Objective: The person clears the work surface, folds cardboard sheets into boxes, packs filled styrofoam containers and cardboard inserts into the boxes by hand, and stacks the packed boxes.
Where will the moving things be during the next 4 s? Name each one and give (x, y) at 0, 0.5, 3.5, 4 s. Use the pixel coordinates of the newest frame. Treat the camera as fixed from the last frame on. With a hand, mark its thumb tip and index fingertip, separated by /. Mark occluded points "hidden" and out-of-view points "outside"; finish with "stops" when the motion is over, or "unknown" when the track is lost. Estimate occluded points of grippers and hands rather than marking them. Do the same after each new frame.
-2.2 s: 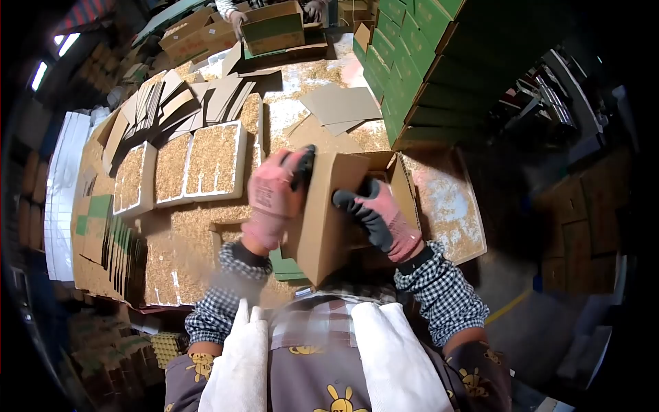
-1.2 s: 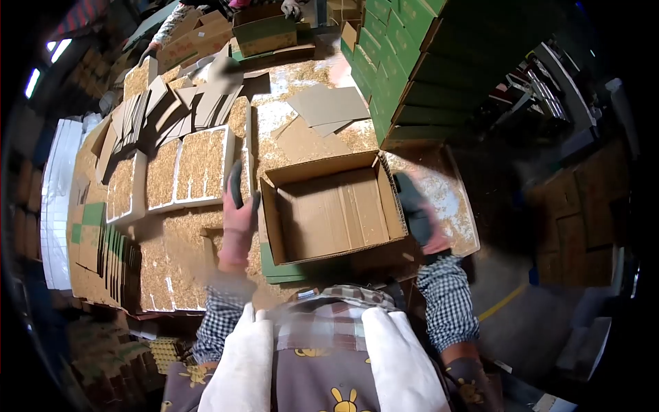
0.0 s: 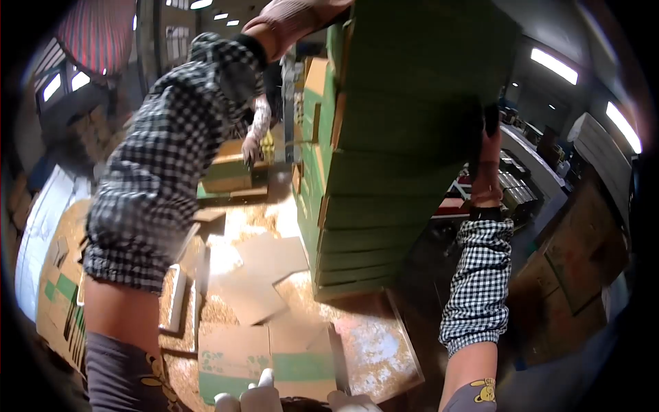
green and brown cardboard box: (422, 46) (428, 28) hidden (97, 200)
green and brown cardboard box: (268, 358) (268, 358) (268, 358) (221, 379)
small wooden stick: hidden hidden (277, 374) (262, 372)
left hand: outside (332, 38)/(336, 37) (184, 388)/(180, 378) (177, 370)/(170, 341)
right hand: (468, 115)/(481, 99) (504, 101)/(497, 87) (277, 331)/(268, 331) (294, 354)/(290, 339)

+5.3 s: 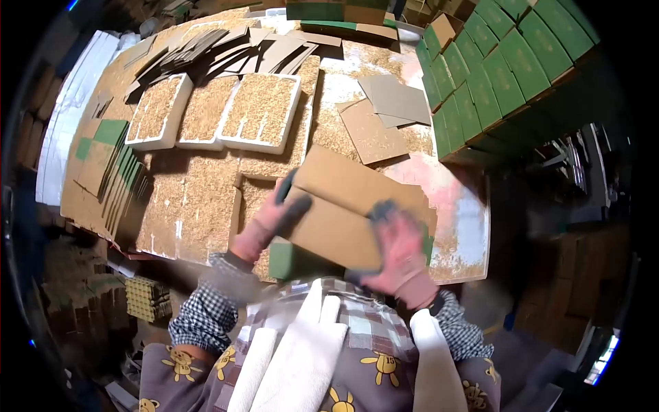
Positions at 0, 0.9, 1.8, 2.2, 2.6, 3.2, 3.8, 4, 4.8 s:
green and brown cardboard box: (350, 214) (342, 207) (338, 220) (347, 249) (342, 242) (357, 198) (385, 213) (385, 213) (369, 213)
filled styrofoam container: (261, 110) (261, 110) (374, 132) (355, 194) (358, 192) (357, 213) hidden hidden hidden
brown cardboard insert: (373, 133) (373, 133) (373, 133) (373, 133) (373, 133) (373, 133) (348, 193) (362, 209) (360, 220)
left hand: (308, 205)/(301, 178) (298, 234)/(274, 207) (296, 182)/(290, 168) (285, 195)/(290, 185) (290, 207)/(287, 190) (298, 218)/(290, 184) (276, 196)/(261, 177) (346, 237)/(357, 210) (297, 214)/(298, 199)
right hand: (369, 256)/(395, 204) (312, 72)/(317, 69) (453, 144)/(432, 135) (417, 199)/(407, 177) (417, 195)/(405, 177) (409, 152)/(414, 153) (397, 235)/(384, 217) (391, 256)/(383, 229) (422, 221)/(424, 201)

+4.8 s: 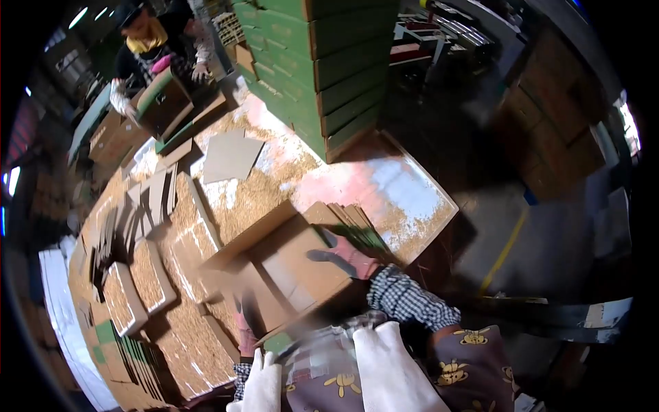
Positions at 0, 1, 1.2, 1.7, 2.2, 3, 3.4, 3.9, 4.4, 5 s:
green and brown cardboard box: (283, 273) (374, 148) stops
brown cardboard insert: (286, 280) (382, 152) stops
green and brown cardboard box: (329, 218) (297, 268) (254, 297) (247, 336) (242, 324) (202, 330) (264, 305) (240, 314) (281, 324) (236, 296)
filled styrofoam container: (201, 355) (201, 355) (201, 355) (201, 355) (201, 355) (201, 355) (201, 355) (194, 366) (222, 288) (252, 291)
left hand: (254, 303)/(247, 292) (301, 305)/(290, 281) (235, 315)/(228, 284) (252, 354)/(241, 329) (258, 316)/(255, 297) (214, 324)/(192, 304) (213, 363)/(201, 364) (198, 393)/(195, 387) (188, 321)/(174, 303) (151, 253)/(139, 244)
right hand: (316, 251)/(317, 226) (357, 221)/(358, 207) (322, 204)/(317, 192) (303, 223)/(295, 199) (253, 253)/(244, 219) (315, 302)/(315, 255) (325, 266)/(302, 243) (290, 262)/(261, 245) (307, 261)/(293, 236) (291, 266)/(277, 239)

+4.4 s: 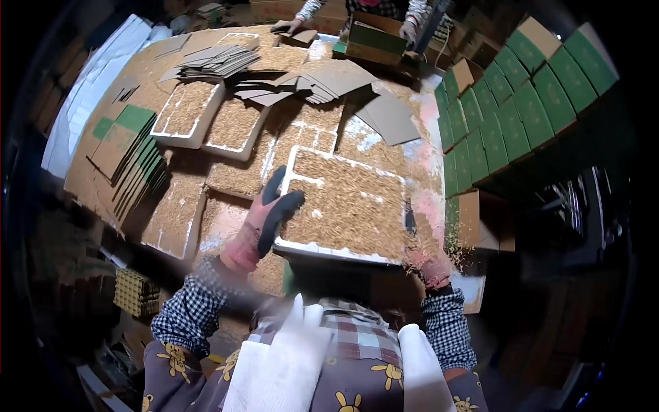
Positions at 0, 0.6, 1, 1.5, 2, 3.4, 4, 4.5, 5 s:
green and brown cardboard box: (350, 276) (344, 222) (349, 256) (345, 225) (333, 223) (484, 222) (495, 219) stops
filled styrofoam container: (345, 206) (342, 228) hidden hidden hidden hidden hidden hidden hidden
grey cardboard insert: (263, 96) (266, 89) (355, 226) (350, 228) (332, 230) (498, 230) (508, 226) (507, 232) (507, 232)
green and brown cardboard box: (417, 255) (417, 255) (417, 255) (417, 255) (417, 255) (417, 255) (417, 255) (393, 246) (399, 237)
left hand: (299, 202)/(292, 172) (283, 110)/(281, 93) (305, 244)/(309, 244) (340, 261)/(360, 240) (304, 220)/(301, 213) (448, 225)/(456, 218) (474, 210)/(470, 214) (372, 265)/(377, 236) (365, 226)/(371, 208)
right hand: (404, 249)/(412, 223) (399, 243)/(409, 216) (413, 234)/(407, 224) (403, 226)/(409, 213) (366, 232)/(383, 214) (511, 259)/(500, 252) (509, 256)/(500, 253) (435, 269)/(443, 261) (476, 242)/(484, 224)

